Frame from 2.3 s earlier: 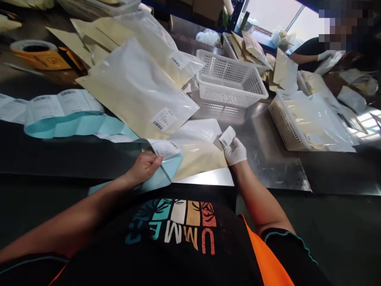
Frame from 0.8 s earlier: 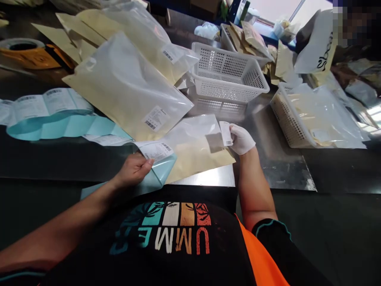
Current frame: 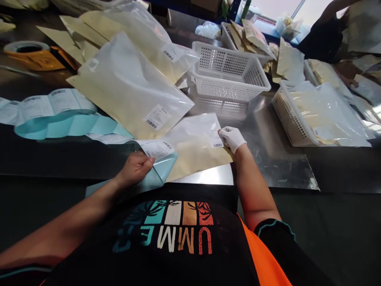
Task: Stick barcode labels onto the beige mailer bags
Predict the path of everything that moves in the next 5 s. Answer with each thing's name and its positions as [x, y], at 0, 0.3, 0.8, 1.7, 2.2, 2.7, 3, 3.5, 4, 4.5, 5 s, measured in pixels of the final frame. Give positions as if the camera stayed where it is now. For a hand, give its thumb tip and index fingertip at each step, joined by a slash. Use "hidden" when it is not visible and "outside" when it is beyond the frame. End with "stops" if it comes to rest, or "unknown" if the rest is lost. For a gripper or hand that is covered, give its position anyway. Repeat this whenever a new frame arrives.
right hand: [215, 130]/[221, 135] [213, 129]/[220, 135] [211, 133]/[218, 136] [208, 140]/[210, 129] [199, 153]/[206, 134] [193, 154]/[200, 132] [201, 149]/[208, 130] [205, 149]/[210, 130] [218, 146]/[217, 129] [219, 142]/[221, 131] [222, 139]/[223, 129]

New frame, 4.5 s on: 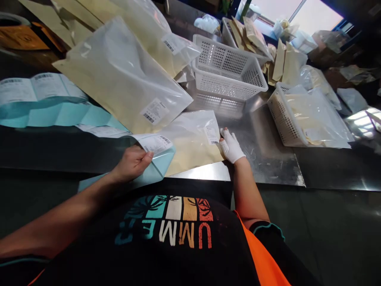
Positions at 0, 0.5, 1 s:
right hand: [217, 139]/[219, 129] [220, 137]/[221, 127] [202, 178]/[205, 147]

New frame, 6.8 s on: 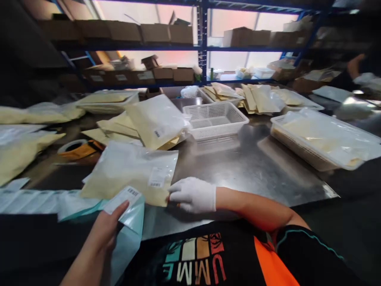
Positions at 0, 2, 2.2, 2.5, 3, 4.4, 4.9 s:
white barcode label: [158, 177] [150, 139] [148, 147] [147, 160] [146, 182] stops
beige mailer bag: [133, 172] [138, 125] [134, 132] [132, 142] [129, 173] stops
teal-backed strip of barcode labels: [128, 211] [33, 149] [61, 164] [67, 164] [86, 190] [93, 202] [93, 202]
left hand: [129, 202]/[127, 202] outside [63, 138]/[52, 150] [79, 165]/[55, 172] [113, 189]/[117, 181] unknown
right hand: [177, 208]/[172, 208] [172, 132]/[174, 130] [168, 141]/[170, 139] [167, 154]/[169, 151] [229, 165]/[227, 157] [264, 184]/[261, 178] [263, 184]/[260, 183]

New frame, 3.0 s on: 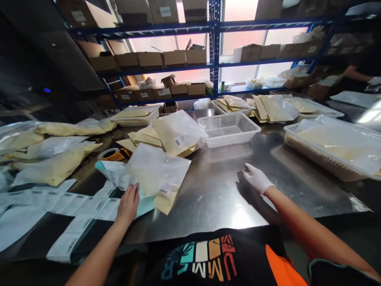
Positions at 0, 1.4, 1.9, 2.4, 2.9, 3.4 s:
teal-backed strip of barcode labels: [122, 191] [126, 201] stops
right hand: [242, 173]/[240, 165] [280, 194]/[277, 188] [280, 195]/[276, 193] [282, 195]/[276, 193] [282, 195]/[277, 194] [281, 194]/[277, 191]

